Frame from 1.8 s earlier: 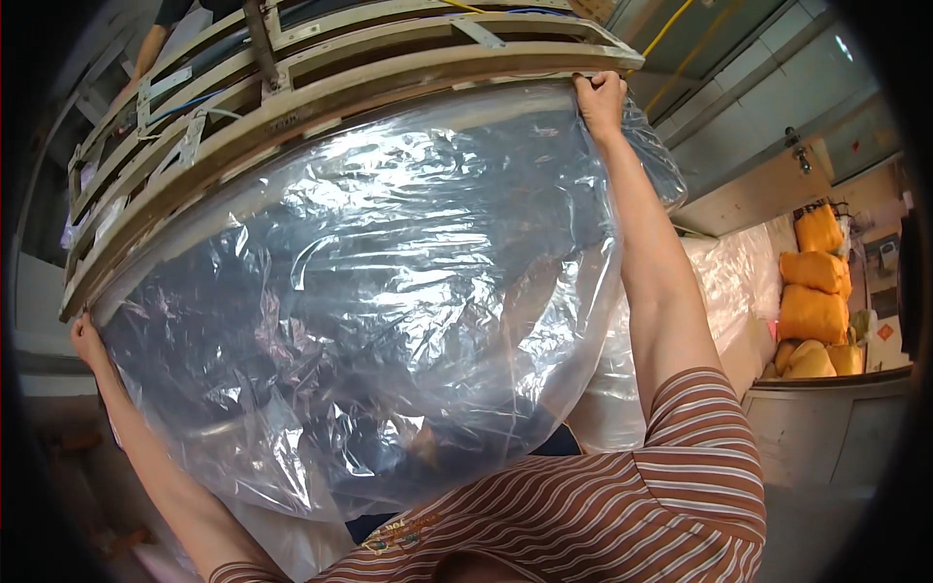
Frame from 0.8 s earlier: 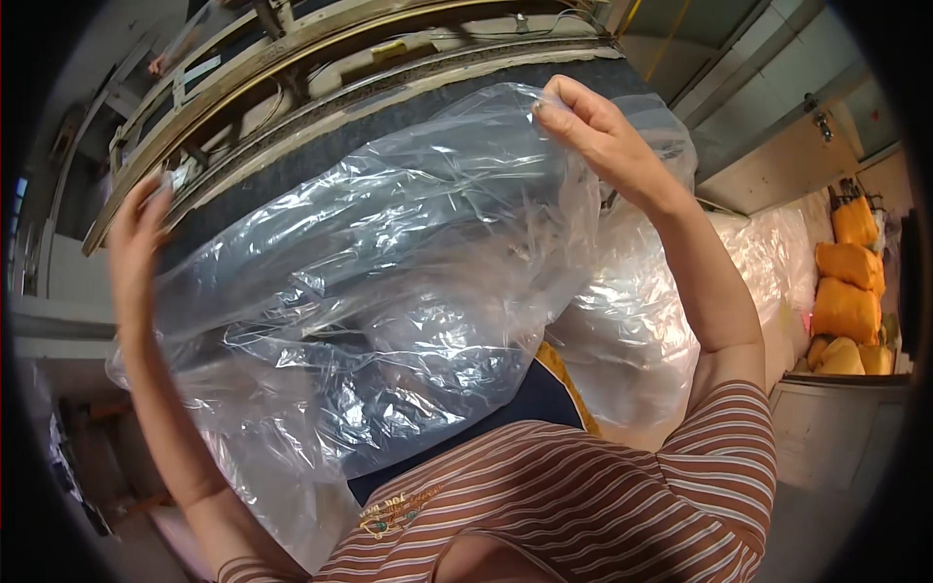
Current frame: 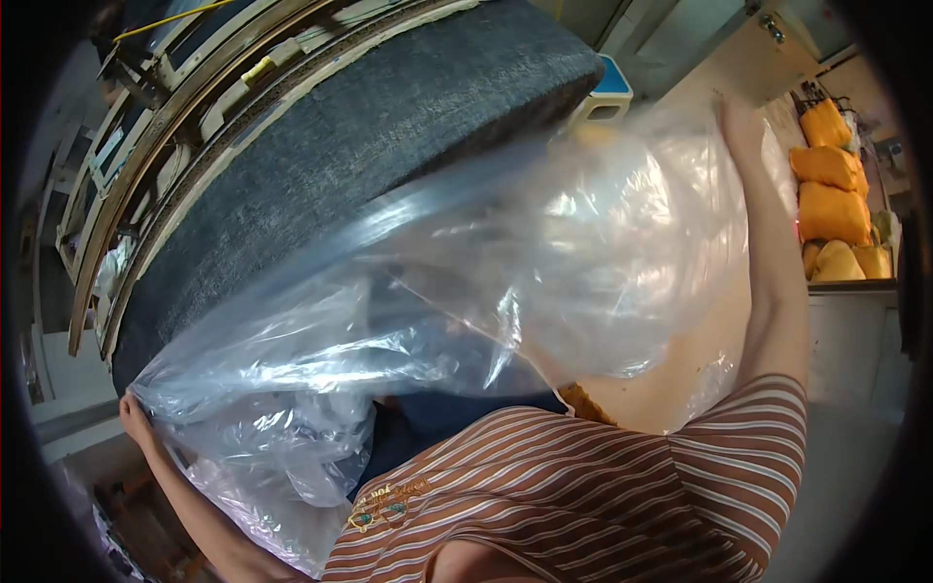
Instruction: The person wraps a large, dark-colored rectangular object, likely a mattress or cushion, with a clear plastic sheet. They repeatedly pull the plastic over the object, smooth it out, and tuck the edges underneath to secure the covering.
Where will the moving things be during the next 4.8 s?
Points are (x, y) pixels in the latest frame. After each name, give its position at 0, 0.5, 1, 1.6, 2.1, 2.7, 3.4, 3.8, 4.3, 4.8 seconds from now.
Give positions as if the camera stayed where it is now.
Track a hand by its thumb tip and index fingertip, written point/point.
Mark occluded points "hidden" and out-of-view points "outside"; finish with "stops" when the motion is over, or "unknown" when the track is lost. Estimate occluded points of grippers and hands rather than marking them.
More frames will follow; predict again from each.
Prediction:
large clear plastic sheet: (445, 284) (403, 237) (293, 321) (254, 376) (212, 410) (321, 311) (361, 292) (331, 271) (333, 289) (335, 291)
left hand: (128, 390)/(134, 394) (148, 431)/(155, 431) (123, 351)/(126, 351) (116, 355)/(122, 351) (117, 351)/(120, 346) (123, 370)/(124, 367) (130, 388)/(129, 385) (128, 388)/(129, 387) (124, 398)/(123, 395) (124, 494)/(119, 485)
right hand: (723, 107)/(728, 108) (522, 33)/(530, 21) outside (152, 382)/(151, 361) (354, 505)/(329, 499) (531, 169)/(485, 165) (599, 210)/(613, 206) (453, 9)/(467, 14) (463, 62)/(467, 68) (441, 60)/(455, 58)

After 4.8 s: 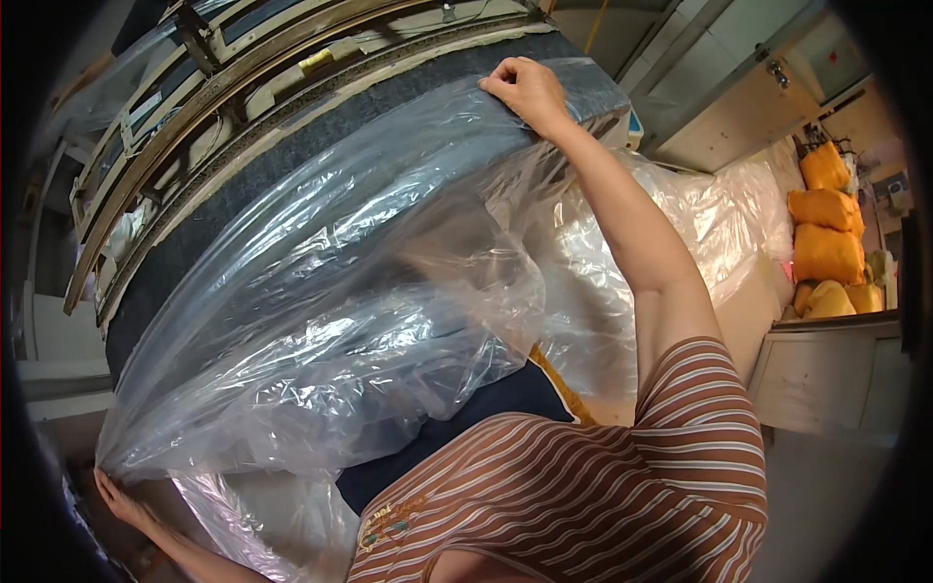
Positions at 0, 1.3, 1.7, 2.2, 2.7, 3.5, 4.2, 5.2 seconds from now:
large clear plastic sheet: (364, 284) (336, 264) (340, 260) (309, 276) (348, 313) (428, 256) (445, 309) (358, 259)
left hand: (100, 474)/(95, 464) (102, 309)/(103, 310) (97, 326)/(105, 318) (67, 431)/(65, 421) (137, 508)/(125, 505) (415, 137)/(422, 131) (123, 396)/(118, 390) (107, 376)/(102, 375)
right hand: (486, 83)/(498, 83) (498, 19)/(511, 19) (524, 4)/(533, 16) (455, 70)/(462, 69) (417, 146)/(403, 128) (496, 121)/(483, 107) (678, 249)/(676, 241) (559, 44)/(560, 39)

